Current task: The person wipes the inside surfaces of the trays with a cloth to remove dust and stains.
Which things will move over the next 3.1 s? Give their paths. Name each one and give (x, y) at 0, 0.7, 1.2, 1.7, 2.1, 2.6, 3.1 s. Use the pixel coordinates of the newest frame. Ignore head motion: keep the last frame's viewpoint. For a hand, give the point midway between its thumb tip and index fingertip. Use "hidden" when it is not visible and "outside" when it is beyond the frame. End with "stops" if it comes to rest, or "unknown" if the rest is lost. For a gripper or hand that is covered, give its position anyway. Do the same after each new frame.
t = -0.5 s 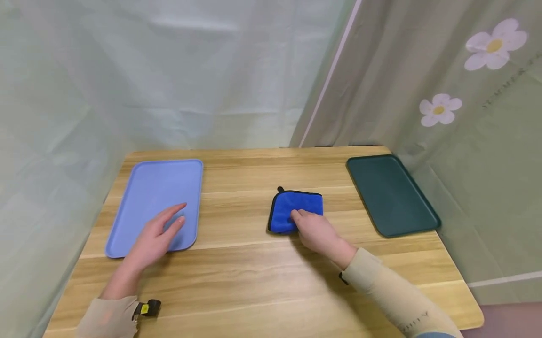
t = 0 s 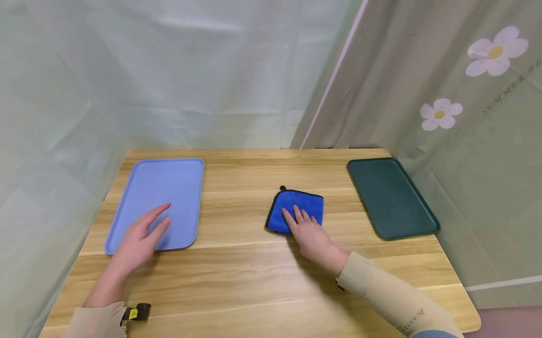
blue cloth with black trim: (295, 212) (295, 212) (294, 211) (296, 210) (296, 208) (299, 199) (313, 197)
left hand: (160, 212) (149, 212) (145, 214) (145, 215) (141, 216) (133, 209) (107, 207)
right hand: (283, 225) (281, 221) (281, 219) (282, 213) (284, 212) (298, 196) (310, 193)

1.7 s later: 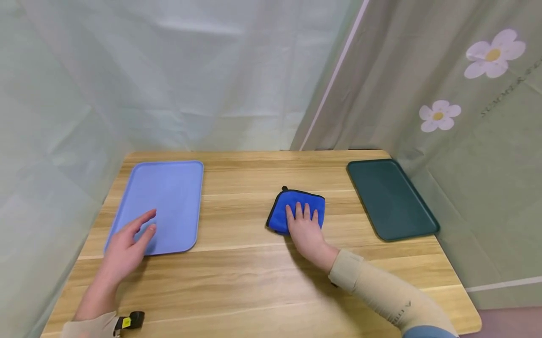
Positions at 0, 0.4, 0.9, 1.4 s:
blue cloth with black trim: (296, 212) (297, 210) (300, 201) (313, 199)
left hand: (144, 218) (141, 219) (133, 213) (106, 210)
right hand: (283, 215) (285, 214) (298, 198) (310, 195)

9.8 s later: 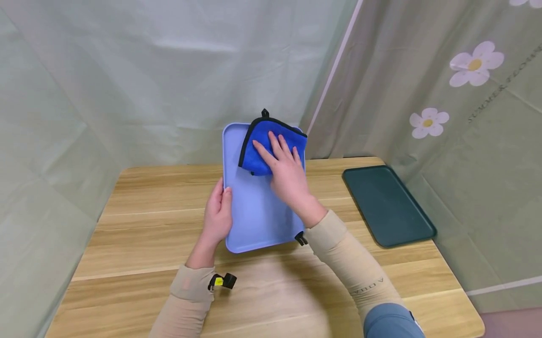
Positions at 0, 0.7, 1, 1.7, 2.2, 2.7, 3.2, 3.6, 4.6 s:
blue cloth with black trim: (273, 146) (283, 143) (283, 144) (280, 141) (266, 143) (252, 147) (247, 151) (246, 153) (258, 150)
right hand: (256, 155) (267, 153) (270, 152) (262, 149) (247, 151) (235, 159) (230, 164) (230, 167) (244, 162)

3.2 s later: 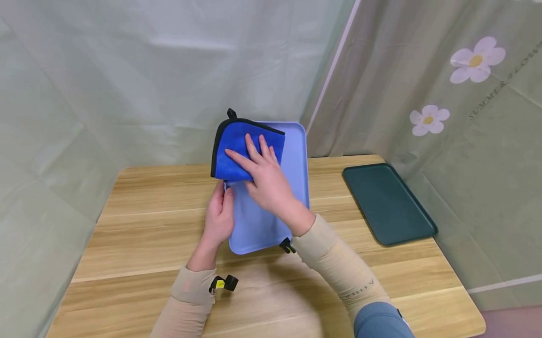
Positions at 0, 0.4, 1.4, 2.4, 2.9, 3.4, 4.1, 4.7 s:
blue cloth with black trim: (246, 150) (246, 152) (258, 150) (274, 144) (270, 143) (262, 147) (248, 155) (244, 161)
right hand: (230, 164) (230, 167) (244, 162) (259, 155) (255, 153) (246, 160) (235, 169) (229, 175)

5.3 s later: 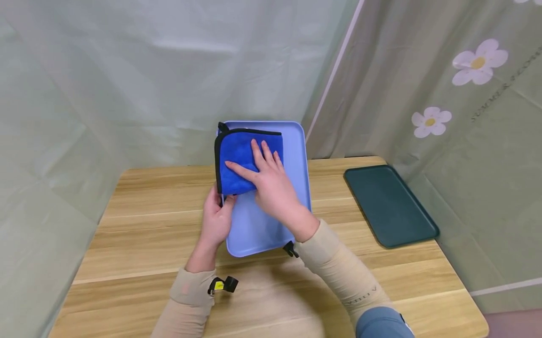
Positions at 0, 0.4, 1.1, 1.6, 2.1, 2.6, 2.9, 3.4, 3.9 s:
blue cloth with black trim: (248, 161) (255, 158) (268, 154) (275, 152) (265, 155) (255, 161) (250, 164) stops
left hand: (223, 183) (222, 180) (217, 179) (216, 179) (213, 178) stops
right hand: (236, 174) (243, 172) (255, 167) (259, 164) (249, 167) (236, 174) (232, 179) (232, 183) (238, 181)

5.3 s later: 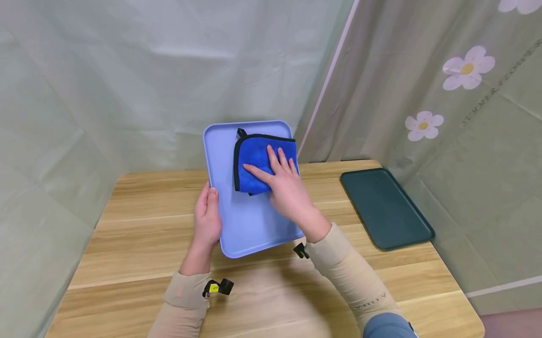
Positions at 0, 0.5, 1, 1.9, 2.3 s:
blue cloth with black trim: (265, 164) (261, 166) (252, 172) (242, 180) (243, 179)
right hand: (250, 176) (245, 178) (239, 185) (230, 193) (234, 192)

